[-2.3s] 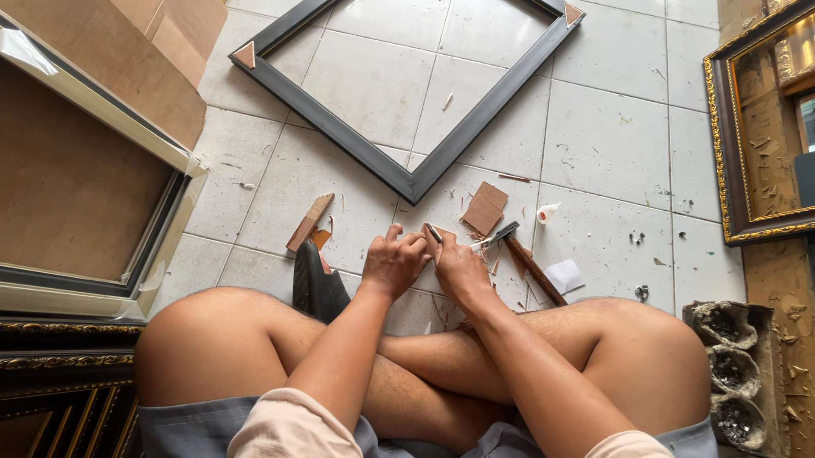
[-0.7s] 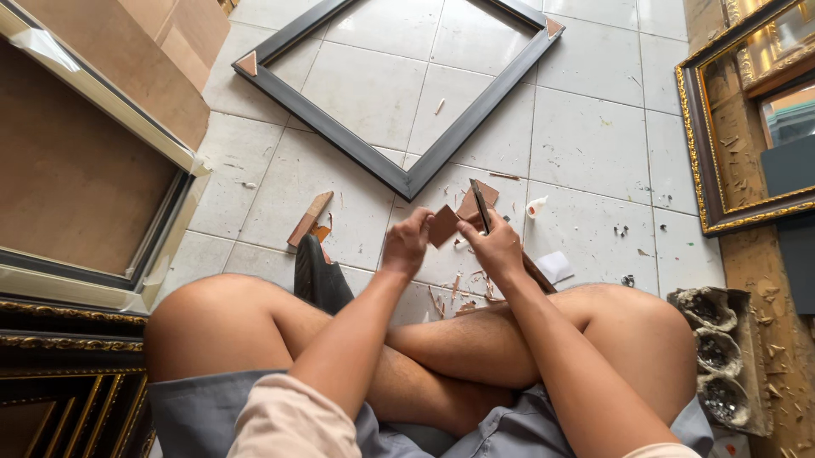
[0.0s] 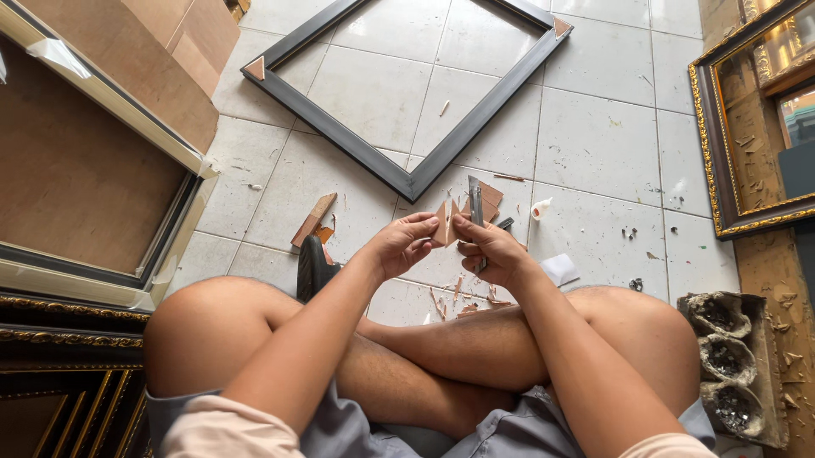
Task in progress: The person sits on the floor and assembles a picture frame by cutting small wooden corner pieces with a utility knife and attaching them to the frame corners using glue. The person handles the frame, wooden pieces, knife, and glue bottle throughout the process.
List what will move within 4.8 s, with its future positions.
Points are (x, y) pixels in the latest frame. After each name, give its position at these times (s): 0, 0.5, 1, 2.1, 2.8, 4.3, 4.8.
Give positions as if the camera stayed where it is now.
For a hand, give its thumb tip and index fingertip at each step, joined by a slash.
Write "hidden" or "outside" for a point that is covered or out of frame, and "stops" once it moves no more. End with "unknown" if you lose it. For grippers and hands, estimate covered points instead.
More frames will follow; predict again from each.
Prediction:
utility knife: (476, 209) (493, 209) (463, 218) (436, 255) (436, 254) (431, 254) (443, 255)
triangular wooden corner piece: (441, 225) (401, 225) (422, 229) (411, 240) stops
triangular wooden corner piece: (453, 221) (469, 222) hidden (468, 232) stops
left hand: (439, 220)/(438, 216) (407, 237)/(400, 221) (437, 230)/(446, 239) (406, 236)/(412, 246) stops
right hand: (455, 217)/(452, 216) (476, 217)/(476, 213) (435, 233)/(442, 239) (446, 262)/(457, 268) (446, 262)/(457, 268) (439, 261)/(446, 274) (456, 268)/(460, 282)

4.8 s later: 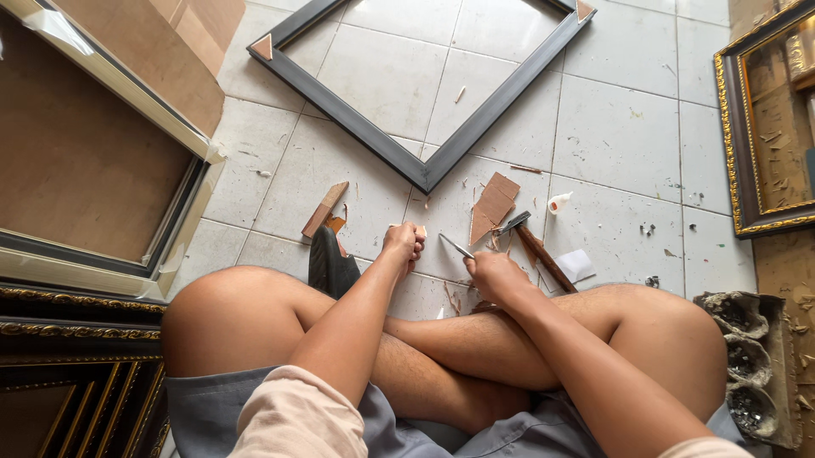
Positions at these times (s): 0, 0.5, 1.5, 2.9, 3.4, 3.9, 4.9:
utility knife: (458, 248) (485, 212) (472, 241) (457, 246) (456, 247) (451, 241) (444, 229)
triangular wooden corner piece: (419, 233) (460, 230) (434, 232) (436, 230) (437, 231) (434, 231) (426, 224)
left hand: (415, 229)/(423, 237) (481, 233)/(474, 254) (429, 225)/(424, 241) (429, 229)/(435, 239) (429, 228)/(435, 239) (428, 230)/(432, 237) (420, 223)/(426, 229)
right hand: (472, 261)/(475, 275) (472, 230)/(477, 246) (475, 251)/(477, 254) (467, 253)/(475, 260) (465, 254)/(474, 264) (460, 251)/(471, 260) (453, 236)/(461, 245)

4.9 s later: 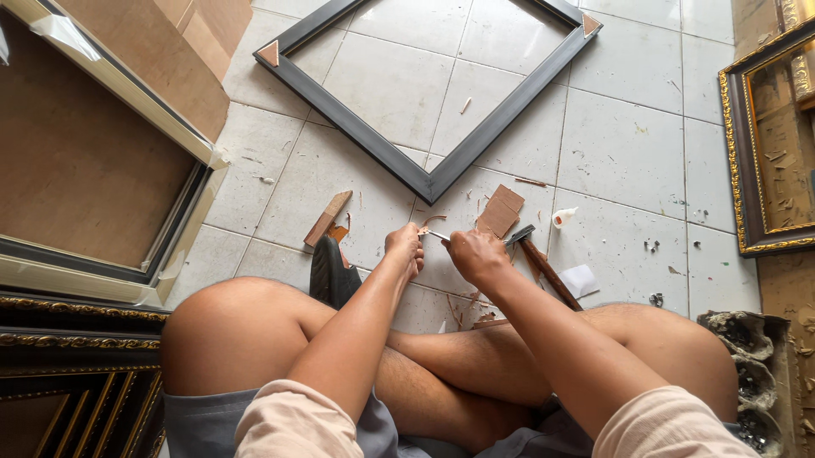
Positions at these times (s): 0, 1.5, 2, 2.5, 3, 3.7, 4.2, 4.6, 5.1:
black picture frame: (428, 59) (428, 59) (428, 59) (428, 59) (431, 54) (437, 95) stops
utility knife: (441, 237) (443, 234) (484, 258) stops
small white glue bottle: (563, 218) (563, 218) (563, 218) (563, 218) (563, 218) (563, 218) (563, 218) (563, 218) (568, 183)
triangular wooden corner piece: (423, 232) (427, 240) (457, 228) (472, 197) (480, 205) (468, 225) (463, 228) (464, 233) (457, 229)
left hand: (417, 230)/(423, 237) (422, 236)/(427, 244) (456, 213)/(451, 235) (468, 187)/(458, 208) (439, 200)/(430, 167) (438, 258)/(422, 250) (453, 286)/(467, 237) (451, 268)/(462, 215) (446, 297)/(470, 244)
right hand: (450, 244)/(457, 253) (464, 239)/(469, 252) (481, 213)/(482, 214) (492, 199)/(500, 211) (491, 194)/(488, 207) (470, 229)/(476, 230) (534, 182)/(515, 214) (575, 226)/(599, 213) (553, 181)/(549, 176)

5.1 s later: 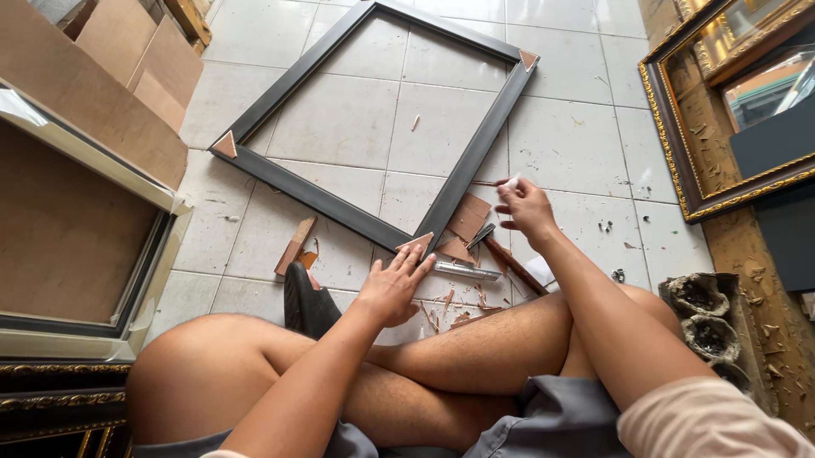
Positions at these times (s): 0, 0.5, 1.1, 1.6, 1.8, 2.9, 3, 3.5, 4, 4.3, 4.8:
small white glue bottle: (512, 186) (446, 250) (435, 252) (434, 253) (437, 259) (436, 257) (436, 256) (421, 256) (411, 258) (419, 262) (443, 220)
triangular wooden corner piece: (418, 244) (380, 236) (384, 233) (384, 231) (385, 232) (387, 228) (386, 228) (384, 233) (385, 234) (385, 234) (392, 225)
left hand: (417, 311)/(432, 256) (419, 302)/(420, 254) (402, 287)/(394, 245) (404, 284)/(395, 245) (404, 284)/(395, 244) (402, 272)/(392, 235) (399, 268)/(385, 230) (371, 241)/(353, 235) (366, 240)/(356, 237) (368, 241)/(357, 238) (373, 231)/(373, 223)
right hand: (500, 186)/(497, 182) (440, 259)/(442, 247) (431, 258)/(436, 254) (429, 258)/(435, 258) (433, 263)/(438, 264) (433, 262)/(440, 264) (434, 263)/(441, 265) (416, 260)/(432, 271) (405, 262)/(423, 274) (416, 264)/(430, 278) (432, 235)/(437, 246)

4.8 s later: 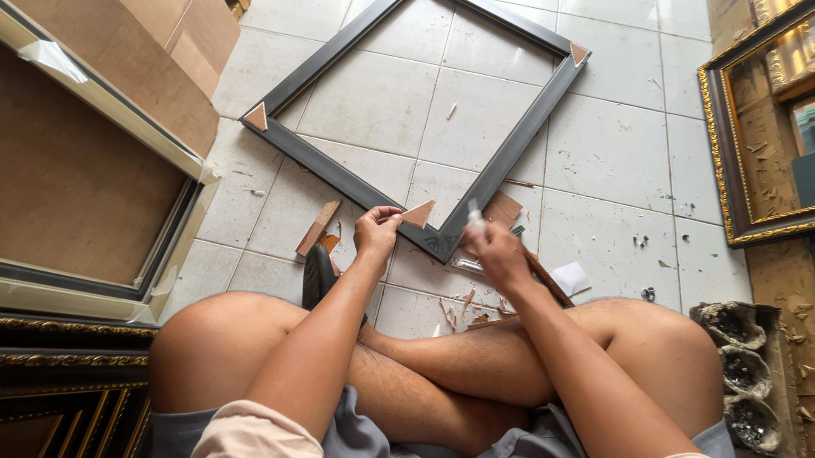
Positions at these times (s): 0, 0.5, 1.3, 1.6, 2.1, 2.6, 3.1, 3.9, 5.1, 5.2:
small white glue bottle: (475, 216) (565, 223) (559, 222) stops
triangular wooden corner piece: (419, 215) (447, 234) (442, 231) (442, 231) (441, 236) (441, 237) (439, 238) (437, 239) (444, 238) (444, 238)
left hand: (398, 219)/(399, 211) (427, 230)/(429, 223) (423, 230)/(423, 223) (422, 230)/(424, 223) (401, 216)/(392, 212) (398, 217)/(391, 214) (404, 222)/(397, 212) (420, 261)/(430, 241) (425, 262)/(430, 241) (433, 259)/(437, 222)
right hand: (461, 231)/(464, 242) (556, 224)/(565, 221) (443, 249)/(459, 213) (442, 248)/(459, 214) (441, 253)/(459, 221) (441, 254)/(459, 220) (449, 248)/(470, 212) (471, 250)/(446, 245) (488, 239)/(472, 218) (488, 230)/(482, 223)

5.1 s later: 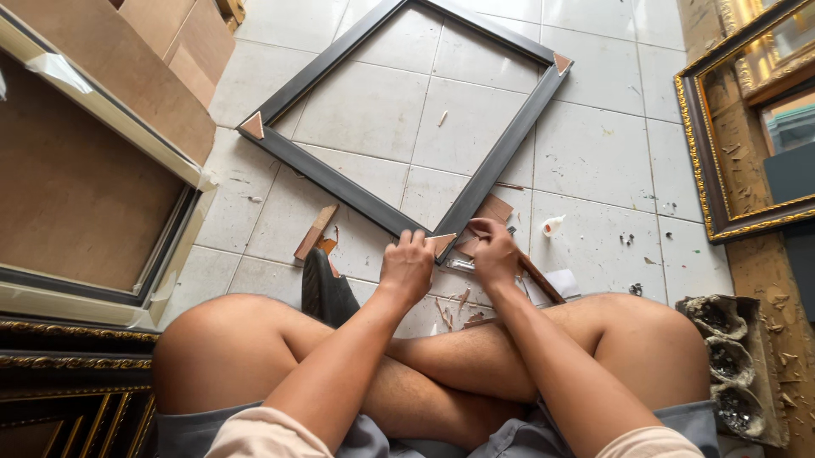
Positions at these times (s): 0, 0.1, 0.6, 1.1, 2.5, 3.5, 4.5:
black picture frame: (410, 112) (410, 112) (414, 109) (401, 105) (443, 110) (437, 86) outside
triangular wooden corner piece: (441, 243) (441, 243) (441, 245) (468, 229) (445, 241) (487, 192) hidden
left hand: (423, 266)/(427, 247) (430, 264)/(434, 227) (416, 254)/(415, 218) (443, 244)/(427, 205) (397, 188)/(382, 188) (428, 134)/(393, 124) outside
right hand: (484, 243)/(468, 222) (484, 234)/(478, 228) (460, 222)/(460, 246) (512, 212)/(478, 228) (492, 197)/(487, 200) (531, 163)/(535, 167) outside

